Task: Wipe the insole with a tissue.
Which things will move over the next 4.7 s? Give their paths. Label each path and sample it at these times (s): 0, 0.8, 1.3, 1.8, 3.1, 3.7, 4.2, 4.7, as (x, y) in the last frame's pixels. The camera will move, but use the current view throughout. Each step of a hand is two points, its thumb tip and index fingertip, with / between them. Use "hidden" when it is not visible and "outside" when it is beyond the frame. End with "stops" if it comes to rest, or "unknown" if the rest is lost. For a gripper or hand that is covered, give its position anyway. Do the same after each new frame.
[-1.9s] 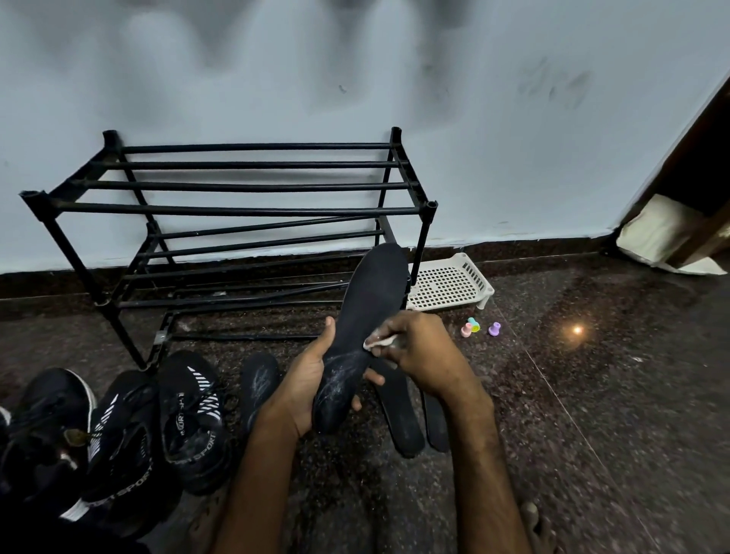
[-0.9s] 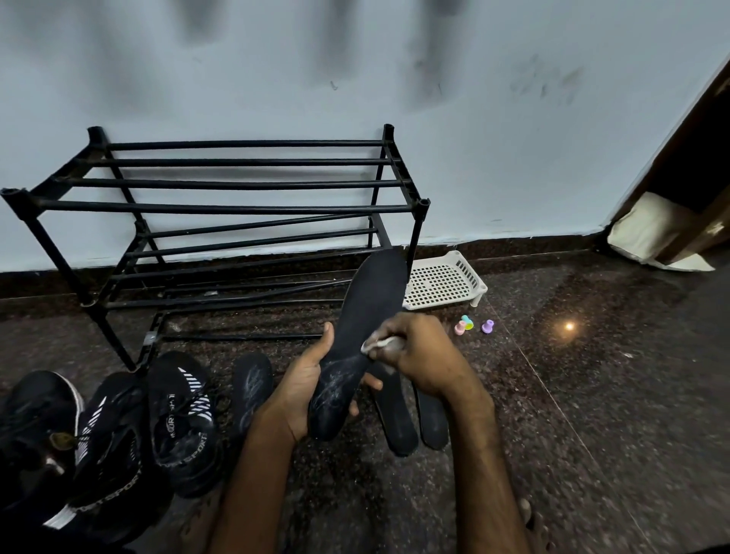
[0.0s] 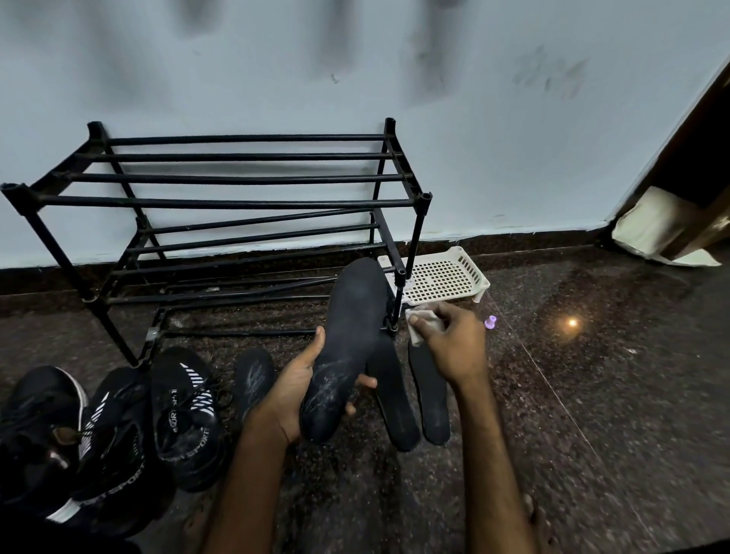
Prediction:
black insole with chalk marks on the heel: (347, 347) (312, 317) (318, 310) (311, 309) (316, 329) (296, 298) (300, 287) (309, 297)
white tissue: (421, 323) (373, 348) (368, 347) (379, 304) (362, 372) (347, 366) (351, 349) (348, 359)
left hand: (330, 327)/(375, 347) (289, 312)/(328, 306) (295, 312)/(350, 306) (307, 310)/(332, 306) (291, 323)/(339, 316) (283, 315)/(335, 305) (293, 310)/(339, 300) (302, 312)/(348, 305)
right hand: (413, 318)/(415, 314) (360, 338)/(364, 344) (354, 339)/(357, 339) (373, 309)/(377, 297) (344, 370)/(349, 372) (331, 375)/(339, 371) (345, 356)/(344, 350) (339, 362)/(336, 358)

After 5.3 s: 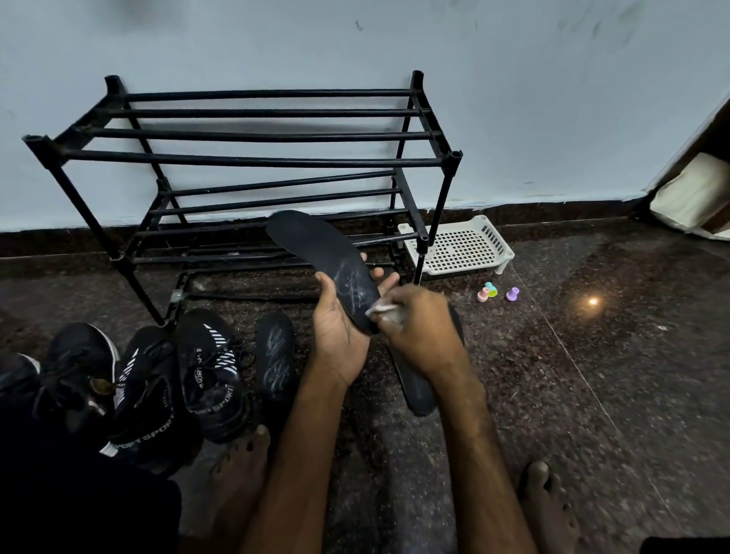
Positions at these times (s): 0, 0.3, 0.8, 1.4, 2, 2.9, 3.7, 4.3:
black insole with chalk marks on the heel: (333, 260) (331, 262) (334, 262) (333, 262) (335, 261) (341, 272) (351, 267) (365, 266)
white tissue: (384, 310) (384, 306) (378, 310) (379, 313) (391, 297) (380, 303) (399, 291) (404, 283)
left hand: (323, 272)/(369, 265) (319, 272)/(364, 262) (321, 271)/(366, 262) (320, 269)/(367, 261) (318, 267)/(363, 259) (323, 270)/(379, 265) (332, 268)/(379, 263) (347, 266)/(406, 265)
right hand: (376, 313)/(377, 307) (374, 309)/(378, 304) (367, 313)/(372, 310) (365, 316)/(370, 314) (382, 299)/(387, 295) (366, 305)/(372, 301) (389, 293)/(395, 289) (394, 283)/(400, 276)

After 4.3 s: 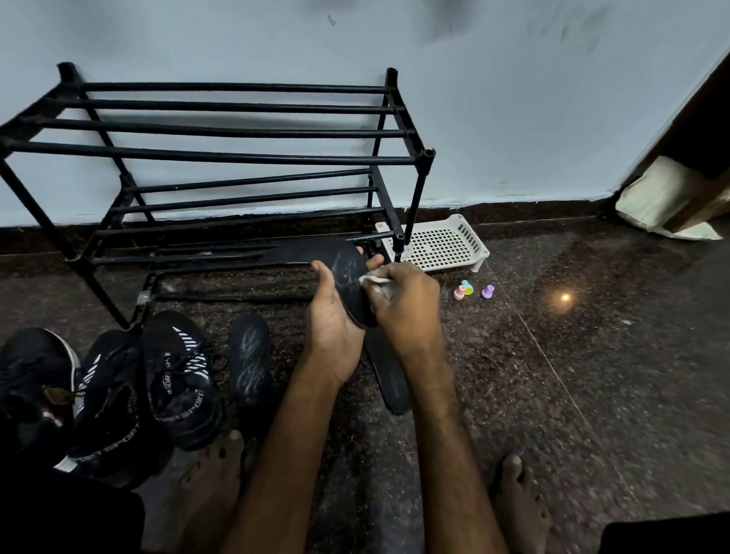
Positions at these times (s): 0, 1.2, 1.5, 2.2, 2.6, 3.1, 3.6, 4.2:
black insole with chalk marks on the heel: (336, 265) (338, 262) (337, 268) (335, 268) (337, 285) (318, 285) (334, 288) (330, 291)
white tissue: (376, 282) (365, 298) (365, 307) (369, 312) (373, 320) (355, 298) (367, 292) (362, 312)
left hand: (318, 265)/(378, 264) (326, 273)/(386, 277) (324, 274)/(378, 278) (319, 271)/(363, 268) (304, 269)/(353, 265) (291, 267)/(346, 264) (300, 271)/(360, 268) (299, 278)/(357, 271)
right hand: (367, 283)/(373, 275) (353, 299)/(358, 295) (353, 308)/(357, 303) (354, 313)/(358, 307) (360, 313)/(362, 309) (351, 299)/(350, 291) (360, 295)/(361, 290) (346, 311)/(349, 307)

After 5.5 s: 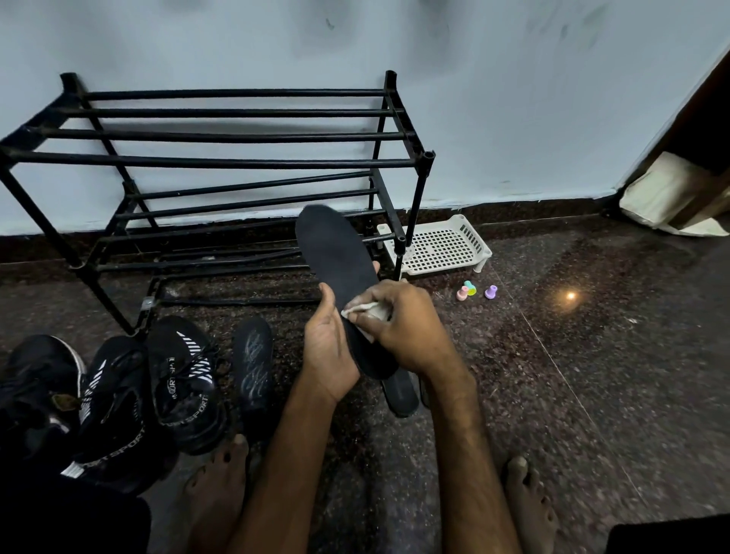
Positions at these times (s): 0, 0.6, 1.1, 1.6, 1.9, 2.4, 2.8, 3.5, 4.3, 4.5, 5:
black insole with chalk marks on the heel: (346, 286) (347, 280) (362, 282) (357, 285) (360, 297) (337, 301) (327, 354) (340, 356) (333, 369) stops
black insole with chalk scribbles all over: (253, 372) (253, 372) (253, 372) (253, 372) (253, 372) (253, 372) (253, 372) (253, 372) (242, 364) stops
white tissue: (364, 311) (361, 309) (373, 288) (371, 297) (381, 292) (368, 378) (412, 381) (392, 396) (383, 418) (378, 419) (375, 409)
left hand: (328, 283)/(373, 279) (327, 282)/(376, 281) (345, 289)/(387, 285) (338, 291)/(383, 289) (342, 295)/(383, 293) (314, 297)/(355, 299) (312, 344)/(336, 352) (330, 347)/(332, 349) (250, 367)/(236, 362) (263, 362)/(235, 353) (261, 364)/(222, 359)
right hand: (350, 310)/(349, 303) (348, 309)/(347, 302) (367, 290)/(364, 282) (365, 300)/(362, 293) (371, 293)/(372, 285) (356, 385)/(354, 376) (408, 376)/(411, 377) (400, 392)/(400, 375) (388, 411)/(384, 399) (378, 415)/(375, 404) (376, 406)/(372, 394)

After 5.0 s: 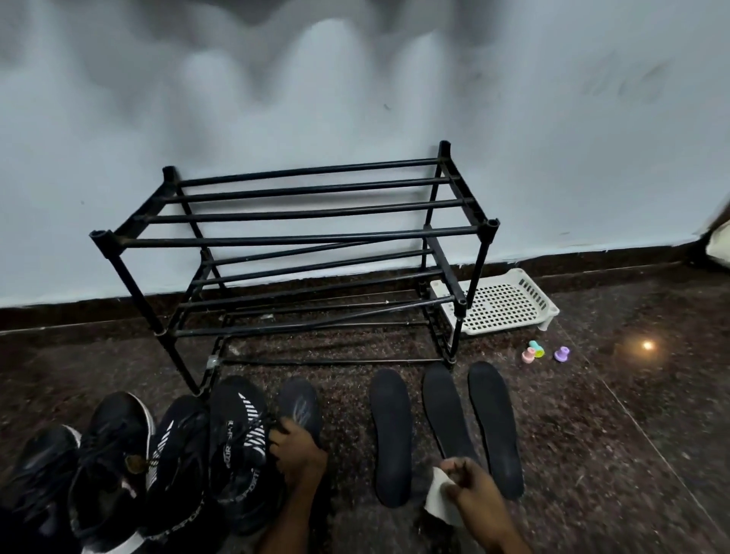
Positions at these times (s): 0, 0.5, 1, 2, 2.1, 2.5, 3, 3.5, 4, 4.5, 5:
black insole with chalk scribbles all over: (301, 432) (417, 399) (503, 419) (527, 442) (540, 442) (572, 453) (522, 432) (502, 431) (524, 453) (552, 468) (529, 484)
white tissue: (443, 497) (463, 439) (526, 434) (554, 457) (569, 454) (633, 434) (583, 514) (557, 507) (583, 433) (595, 433) (603, 462)
left hand: (318, 433)/(280, 425) (431, 409)/(386, 348) (453, 337)/(478, 348) (463, 322)/(540, 337) (481, 323)/(553, 338) (521, 348)/(580, 363) (471, 346)/(523, 354) (448, 341)/(506, 344) (484, 354)/(539, 364) (518, 363)/(562, 373) (472, 357)/(532, 373)
right hand: (444, 492)/(439, 478) (466, 407)/(451, 419) (509, 404)/(504, 410) (522, 425)/(526, 435) (537, 429)/(538, 428) (624, 427)/(637, 400) (563, 491)/(581, 479) (543, 494)/(565, 481) (579, 423)/(605, 411) (591, 420)/(617, 411) (587, 470)/(613, 448)

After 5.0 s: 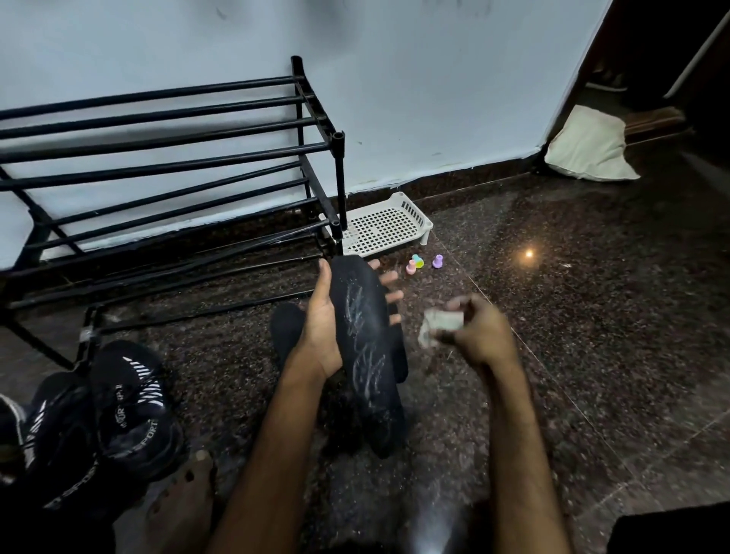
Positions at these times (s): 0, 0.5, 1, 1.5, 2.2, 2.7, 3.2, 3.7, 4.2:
black insole with chalk scribbles all over: (367, 348) (346, 375) (326, 383) (322, 380) (329, 377) (326, 380) (328, 381) (323, 381) (333, 381)
white tissue: (439, 326) (358, 279) (336, 283) (312, 308) (313, 299) (346, 281) (318, 288) (333, 300) (314, 283)
left hand: (326, 262)/(382, 268) (314, 276)/(372, 289) (299, 281)/(357, 301) (282, 285)/(338, 290) (303, 281)/(343, 289) (314, 284)/(351, 301) (309, 281)/(348, 295) (308, 284)/(346, 298) (308, 278)/(348, 290)
right hand: (428, 335)/(446, 313) (363, 289)/(357, 274) (335, 292)/(329, 283) (316, 315)/(304, 310) (317, 308)/(305, 299) (352, 287)/(345, 275) (325, 300)/(310, 291) (342, 305)/(325, 302) (319, 292)/(306, 283)

